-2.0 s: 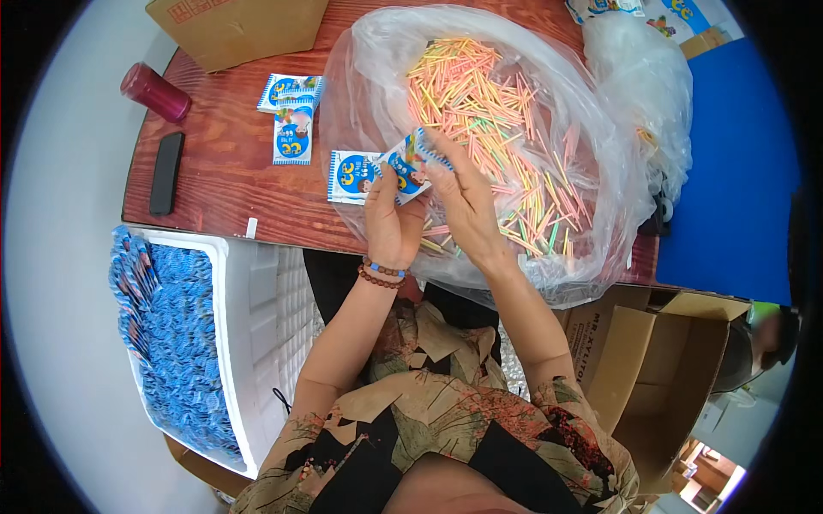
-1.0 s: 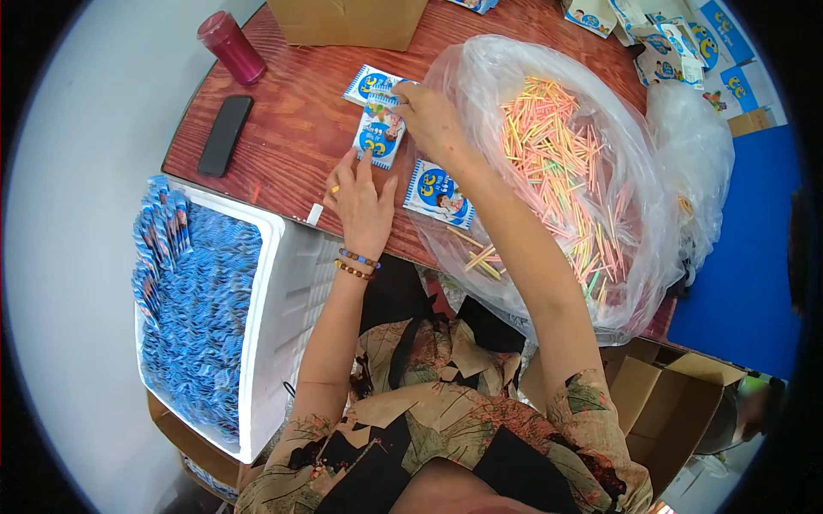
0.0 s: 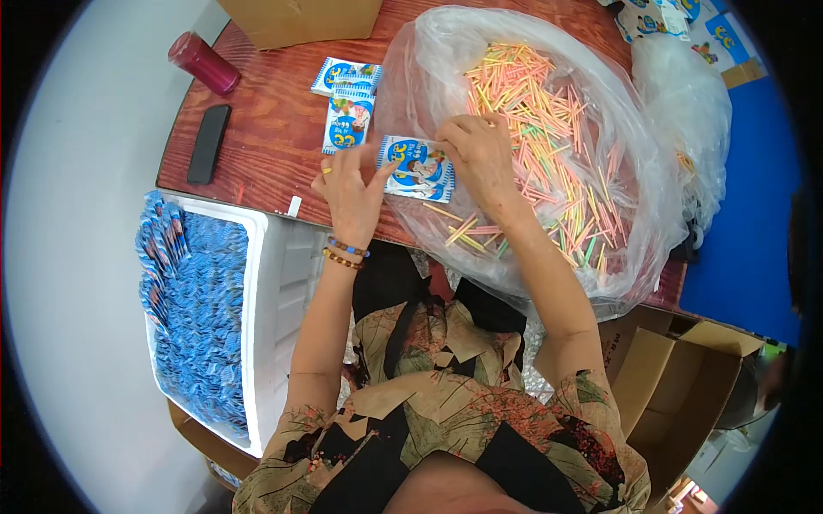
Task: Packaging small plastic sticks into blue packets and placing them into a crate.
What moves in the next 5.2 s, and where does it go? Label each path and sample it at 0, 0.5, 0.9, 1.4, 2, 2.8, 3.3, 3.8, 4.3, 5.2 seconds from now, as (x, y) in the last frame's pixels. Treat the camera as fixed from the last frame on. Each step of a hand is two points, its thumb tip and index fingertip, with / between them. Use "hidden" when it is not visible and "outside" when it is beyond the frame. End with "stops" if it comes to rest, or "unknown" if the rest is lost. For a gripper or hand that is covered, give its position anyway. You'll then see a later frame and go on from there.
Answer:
blue and white packet: (418, 164) (437, 180) (455, 189) stops
left hand: (388, 162)/(370, 153) (408, 162)/(411, 156) (417, 171)/(424, 166) (429, 182)/(433, 174) (420, 173)/(432, 172) (420, 177)/(432, 183) (422, 176)/(434, 186) (424, 177)/(434, 186) (425, 178)/(435, 183) (418, 180)/(433, 184)
right hand: (442, 140)/(447, 134) (454, 170)/(451, 167) (475, 192)/(467, 183) (481, 192)/(472, 186) (515, 196)/(510, 177) (529, 159)/(538, 156) (519, 151)/(532, 147) (529, 153)/(531, 149) (550, 152)/(551, 146) (557, 139)/(560, 143)

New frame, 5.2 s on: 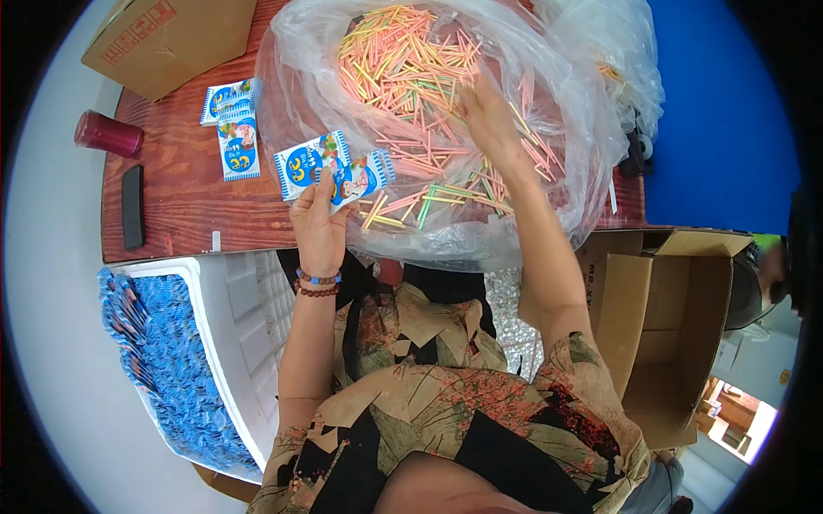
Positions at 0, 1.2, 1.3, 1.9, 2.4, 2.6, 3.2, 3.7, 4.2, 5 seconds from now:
blue and white packet: (356, 177) (359, 177) (359, 177) (357, 178) (362, 166) (379, 155) (376, 160) (382, 151) (374, 161) (370, 135)
bunch of colorful plastic sticks: (464, 100) (479, 84) (480, 84) (450, 118) (478, 110) (463, 116) (433, 133) (408, 129) hidden hidden
left hand: (320, 178)/(336, 177) (322, 176)/(337, 176) (322, 176)/(336, 176) (324, 176)/(333, 170) (320, 169)/(334, 167) (337, 158)/(354, 163) (341, 159)/(360, 161) (345, 156)/(357, 152) (343, 157)/(361, 150) (345, 145)/(356, 131)
right hand: (460, 90)/(465, 93) (469, 87)/(461, 78) (468, 86)/(460, 78) (439, 119)/(432, 111) (484, 94)/(467, 86) (477, 98)/(460, 88) (450, 121)/(436, 112) (439, 117)/(410, 88) (404, 124)/(380, 84) (386, 140)/(384, 109)

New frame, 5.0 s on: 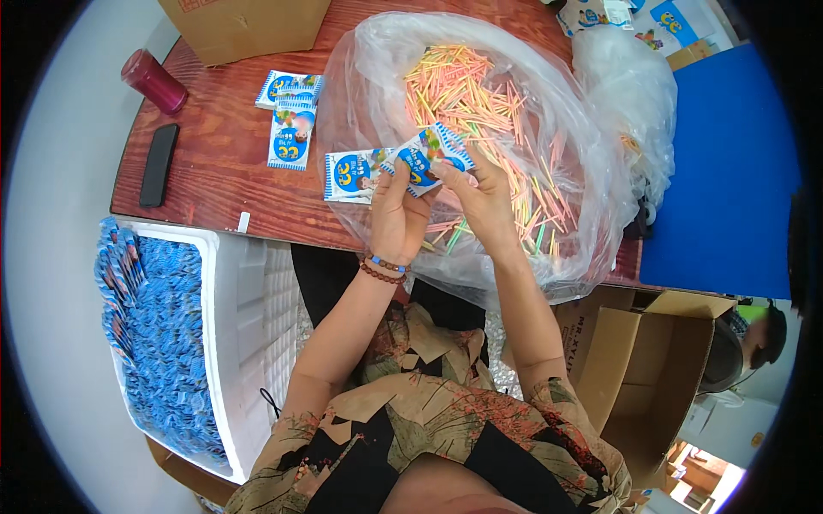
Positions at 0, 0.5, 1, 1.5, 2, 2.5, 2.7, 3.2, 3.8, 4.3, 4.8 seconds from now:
blue and white packet: (428, 158) (443, 154) (374, 163) (291, 141) stops
blue and white packet: (359, 173) (359, 173) (359, 173) (359, 173) (360, 174) (368, 164) (366, 164) (358, 150) (410, 190) (422, 200) (430, 203)
left hand: (397, 162)/(409, 152) (416, 168)/(397, 139) (369, 166)/(370, 161) (292, 124)/(275, 114) (289, 124)/(265, 115) (347, 157)/(332, 124) (348, 155)/(339, 127) (344, 141)/(338, 133) (380, 180)/(384, 173) (380, 185)/(388, 178) (390, 184)/(405, 183)
right hand: (441, 167)/(444, 139) (451, 163)/(445, 155) (408, 180)/(403, 174) (416, 182)/(411, 171) (384, 155)/(394, 146) (388, 149)/(397, 135) (384, 155)/(392, 137) (391, 137)/(390, 136) (423, 191)/(421, 188) (440, 198)/(441, 204) (427, 233)/(418, 206)

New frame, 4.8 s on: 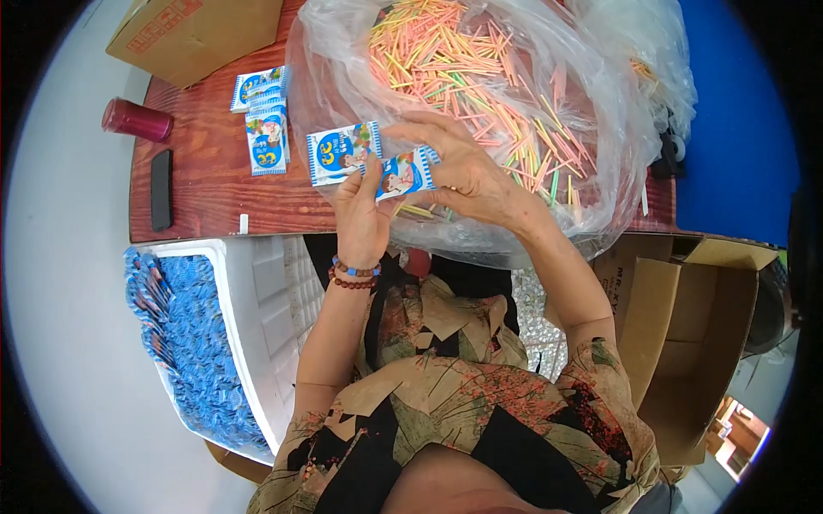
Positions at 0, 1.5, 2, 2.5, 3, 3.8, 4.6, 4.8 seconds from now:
bunch of colorful plastic sticks: hidden hidden hidden (483, 41) (503, 35) (470, 74) (487, 78) (467, 93)
right hand: (413, 204)/(397, 177) (480, 68)/(476, 55) (490, 50)/(490, 42) (489, 54)/(484, 44) (485, 43)/(480, 37) (457, 87)/(457, 78) (480, 72)/(476, 72) (455, 98)/(455, 90)

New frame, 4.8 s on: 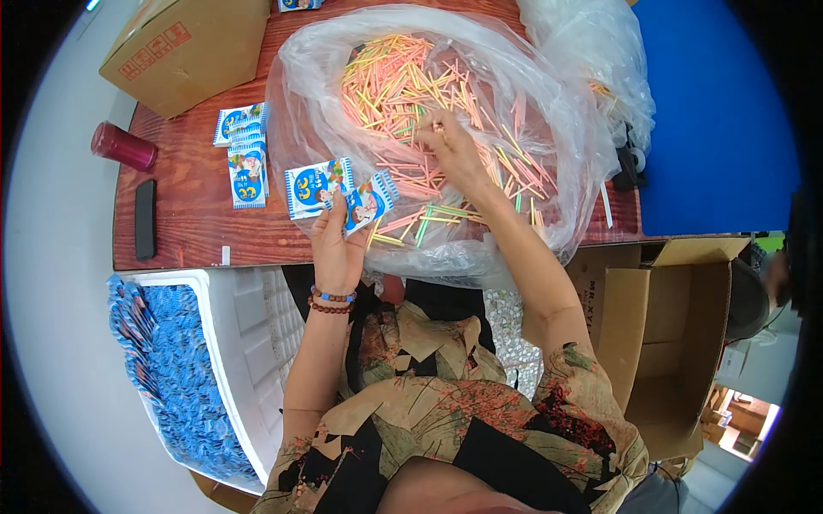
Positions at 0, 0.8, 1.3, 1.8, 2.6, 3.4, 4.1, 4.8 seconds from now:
blue and white packet: (365, 203) (389, 177) (381, 181) (379, 182) (382, 171) (404, 168) (250, 175) (252, 173)
bunch of colorful plastic sticks: (436, 126) (455, 141) (441, 147) (431, 157) hidden hidden hidden hidden
left hand: (338, 197)/(349, 187) (353, 175)/(364, 173) (344, 176)/(357, 174) (345, 177)/(356, 176) (352, 172)/(360, 164) (361, 177)/(345, 157) (251, 172)/(232, 177) (256, 172)/(230, 171)
right hand: (425, 131)/(425, 123) (470, 116)/(449, 113) (456, 126)/(441, 120) (445, 140)/(433, 138) (416, 150)/(391, 122) (414, 170)/(412, 162) (415, 163)/(419, 155) (344, 159)/(353, 159)

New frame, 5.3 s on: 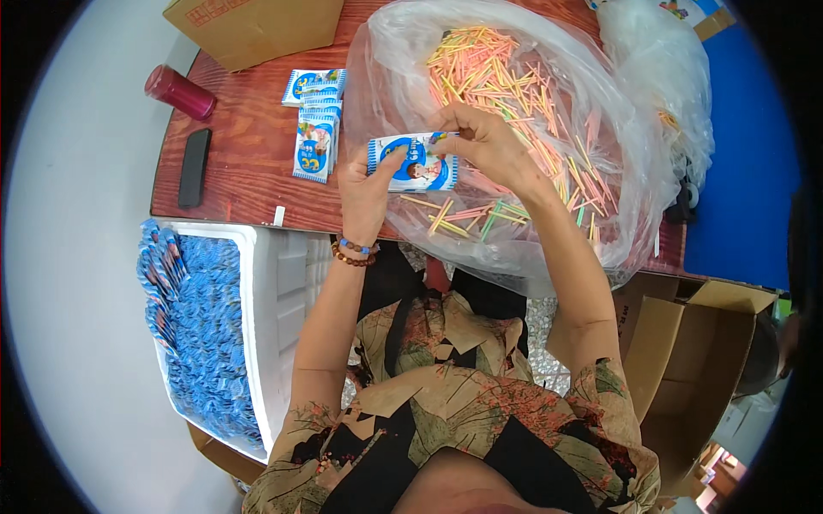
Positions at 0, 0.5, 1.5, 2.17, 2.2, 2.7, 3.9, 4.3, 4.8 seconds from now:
blue and white packet: (411, 155) (413, 162) (432, 176) (414, 171) stops
bunch of colorful plastic sticks: hidden hidden hidden hidden hidden hidden (552, 158) (561, 164) (544, 172)
left hand: (401, 152)/(403, 146) (394, 157)/(393, 151) (396, 169)/(408, 164) (382, 168)/(395, 166) (380, 169)/(393, 166) (377, 174)/(390, 167) stops
right hand: (438, 141)/(438, 144) (440, 152)/(437, 152) (461, 192)/(455, 169) (520, 147)/(519, 140) (520, 151)/(520, 144) (505, 185)/(499, 157) (540, 152)/(540, 147) (548, 152)/(545, 149) (526, 168)/(527, 156)

